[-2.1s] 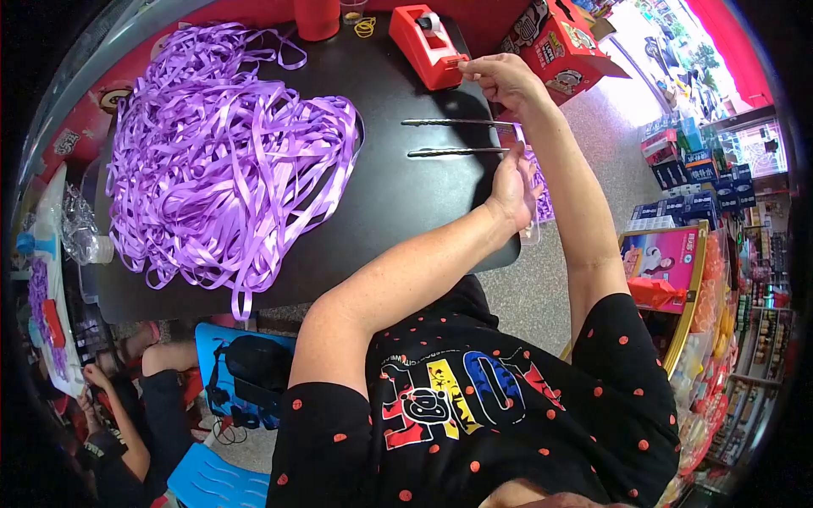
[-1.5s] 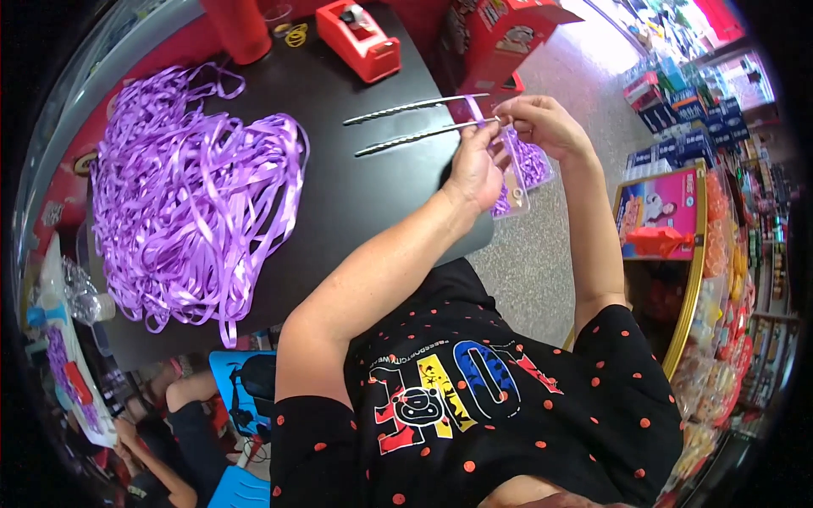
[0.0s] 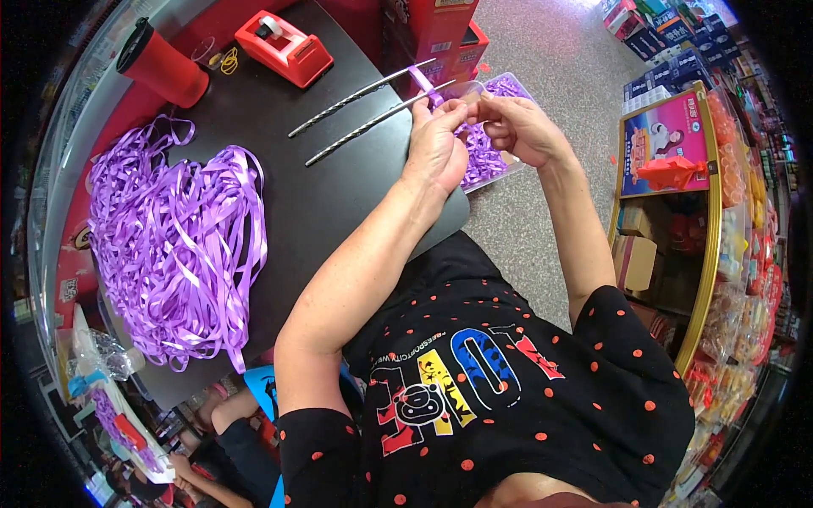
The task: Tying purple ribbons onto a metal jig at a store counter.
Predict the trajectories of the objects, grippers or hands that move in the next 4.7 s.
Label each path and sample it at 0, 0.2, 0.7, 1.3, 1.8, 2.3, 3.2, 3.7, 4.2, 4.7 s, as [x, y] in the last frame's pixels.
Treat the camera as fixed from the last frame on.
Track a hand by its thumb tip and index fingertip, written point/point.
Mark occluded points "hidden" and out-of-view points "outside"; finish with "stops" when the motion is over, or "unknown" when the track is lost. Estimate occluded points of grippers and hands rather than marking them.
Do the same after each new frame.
piece of clear tape: [466, 98] [467, 98] [472, 79] [418, 77] [422, 83] hidden hidden hidden hidden hidden
left hand: [464, 101]/[446, 86] [466, 103]/[439, 85] [464, 105]/[443, 85] [468, 106]/[444, 81] [467, 107]/[446, 83] [464, 114]/[446, 93] [466, 125]/[436, 91] [461, 120]/[441, 90] [449, 119]/[442, 92] [451, 115]/[439, 88]
right hand: [486, 94]/[469, 111] [487, 99]/[470, 106] [486, 72]/[479, 77] [429, 79]/[433, 80] [430, 84]/[440, 77] [417, 89]/[404, 96] [436, 76]/[433, 84] [436, 79]/[433, 87] [413, 98]/[402, 105] [435, 72]/[420, 59]

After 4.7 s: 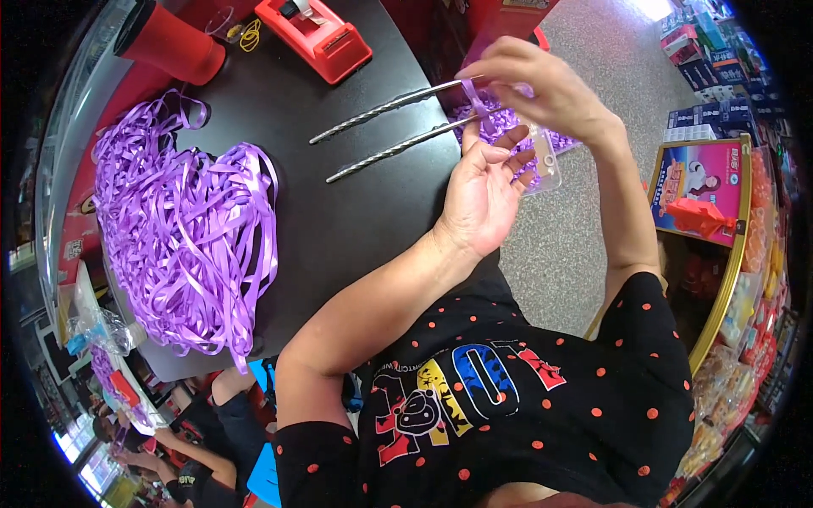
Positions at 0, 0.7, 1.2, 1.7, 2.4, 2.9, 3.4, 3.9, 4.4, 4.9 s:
purple satin ribbon: [475, 102] [472, 100] [522, 81] hidden hidden hidden hidden hidden hidden hidden
purple satin ribbon: hidden hidden hidden hidden [430, 269] [111, 198] [172, 203] [444, 26] [564, 60] [618, 156]
left hand: [503, 149]/[494, 108] [497, 142]/[490, 110] [475, 237]/[493, 165] [184, 260]/[175, 258] [378, 309]/[383, 288] [72, 264]/[59, 235] [121, 283]/[109, 248] [519, 83]/[510, 114] outside [621, 136]/[614, 133]
right hand: [493, 90]/[479, 69] [503, 71]/[488, 49] [507, 62]/[508, 69] [535, 102]/[530, 84] [482, 254]/[459, 245] [152, 175]/[147, 134] [108, 117]/[117, 152] [535, 21]/[452, 5] [602, 164]/[587, 152] [620, 169]/[603, 160]

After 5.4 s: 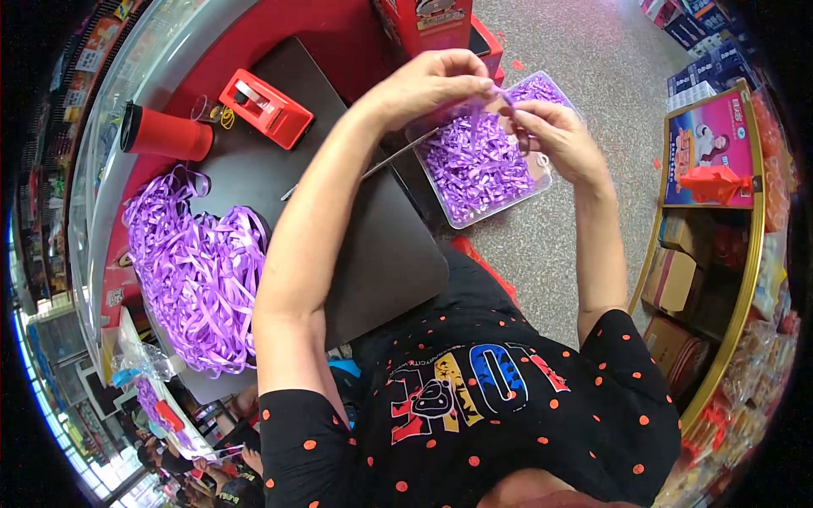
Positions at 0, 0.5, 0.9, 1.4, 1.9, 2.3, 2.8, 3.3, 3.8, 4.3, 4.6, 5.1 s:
purple satin ribbon: [503, 97] [405, 111] [397, 129] [391, 129] [391, 128] [395, 133] [407, 138] [411, 142] [417, 148] [424, 169] [447, 198] [464, 203]
left hand: [490, 85]/[490, 86] [394, 105]/[378, 108] [384, 109]/[376, 99] [382, 121]/[374, 116] stops
right hand: [519, 114]/[504, 113] [426, 112]/[415, 119] [404, 127]/[398, 133] [403, 130]/[392, 132] [395, 127]/[384, 119] [397, 132]/[392, 127] [427, 152]/[424, 142] [448, 174]/[448, 168] [443, 177]/[446, 173] [466, 232]/[467, 225] [500, 292]/[504, 286] [522, 305]/[525, 291]

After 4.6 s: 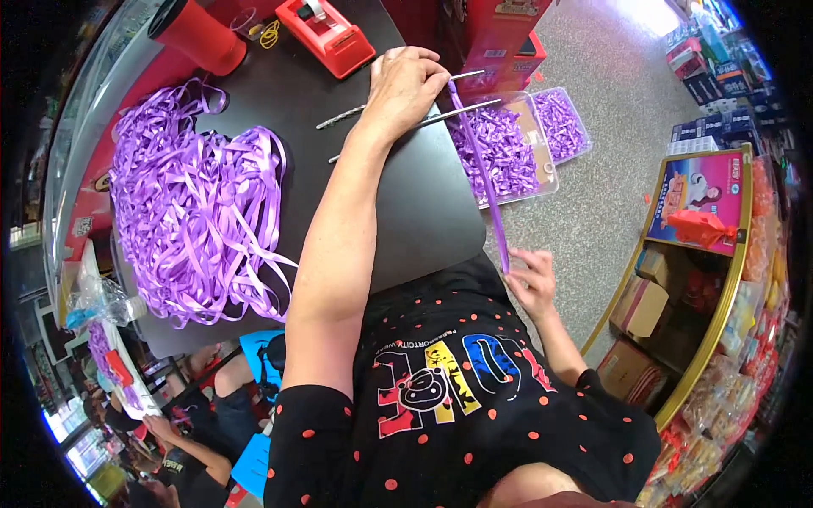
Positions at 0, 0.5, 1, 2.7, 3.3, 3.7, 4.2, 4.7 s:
purple satin ribbon: [481, 171] [502, 179] [550, 140] [491, 141] [472, 67] [455, 72] [450, 70] [467, 96]
left hand: [446, 76]/[442, 72] [452, 74]/[446, 70] [452, 76]/[448, 74] [446, 86]/[451, 74] [433, 69]/[439, 55] [410, 56]/[422, 39] [406, 58]/[418, 39] [434, 72]/[455, 65]
right hand: [505, 278]/[511, 272] [531, 292]/[539, 278] [691, 264]/[694, 190] [573, 192]/[543, 167] [531, 2]/outside [476, 17]/[448, 12] [475, 1]/outside [464, 32]/[442, 35]

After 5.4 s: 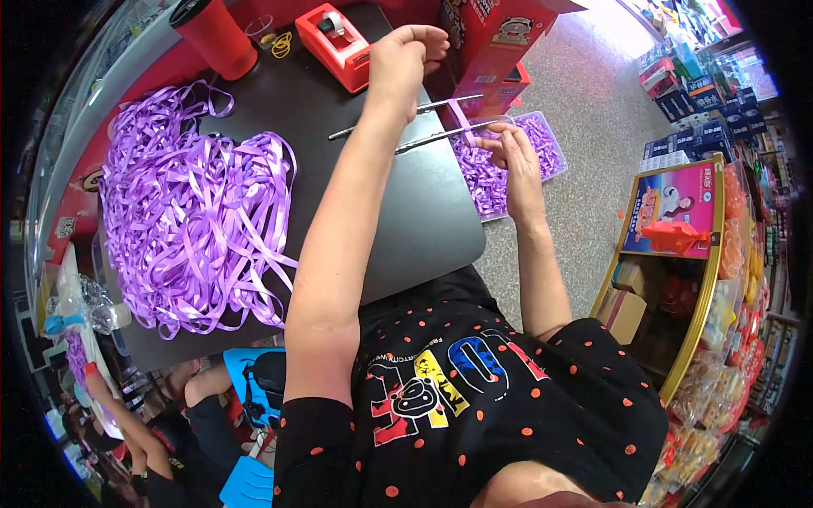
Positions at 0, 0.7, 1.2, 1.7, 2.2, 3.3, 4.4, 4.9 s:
piece of clear tape: hidden hidden hidden [367, 38] [356, 27] [378, 54] [500, 130] [502, 139]
left hand: [422, 51]/[442, 36] [466, 123]/[499, 133] [456, 114]/[492, 112] [462, 122]/[510, 120] [456, 120]/[509, 120] [460, 116]/[510, 118] [498, 144]/[480, 118] [499, 150]/[477, 122]
right hand: [508, 131]/[491, 128] [497, 114]/[485, 115] [527, 111]/[513, 102] [376, 23]/[375, 29] [363, 30]/[373, 36] [381, 48]/[387, 59] [506, 137]/[504, 143] [516, 144]/[507, 155]

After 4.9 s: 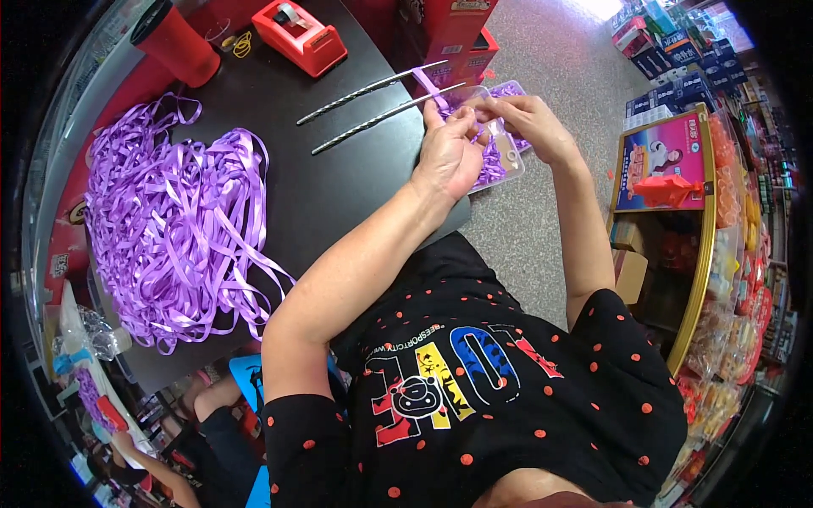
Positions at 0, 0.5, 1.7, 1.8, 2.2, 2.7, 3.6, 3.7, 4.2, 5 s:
piece of clear tape: [474, 102] [478, 102] [423, 81] [423, 80] [424, 81] [439, 85] hidden hidden hidden hidden
left hand: [472, 113]/[446, 89] [480, 114]/[445, 87] [480, 118]/[446, 87] [480, 117]/[447, 89] [480, 117]/[447, 89] [480, 117]/[454, 93] [474, 126]/[443, 97] [477, 129]/[440, 97] [477, 134]/[442, 94] [472, 134]/[444, 100]
right hand: [489, 104]/[482, 119] [497, 99]/[483, 115] [431, 77]/[437, 83] [429, 79]/[435, 83] [430, 84]/[437, 80] [446, 81]/[435, 87] [432, 83]/[432, 89] [437, 80]/[437, 87] [445, 68]/[442, 83] [415, 98]/[405, 103]

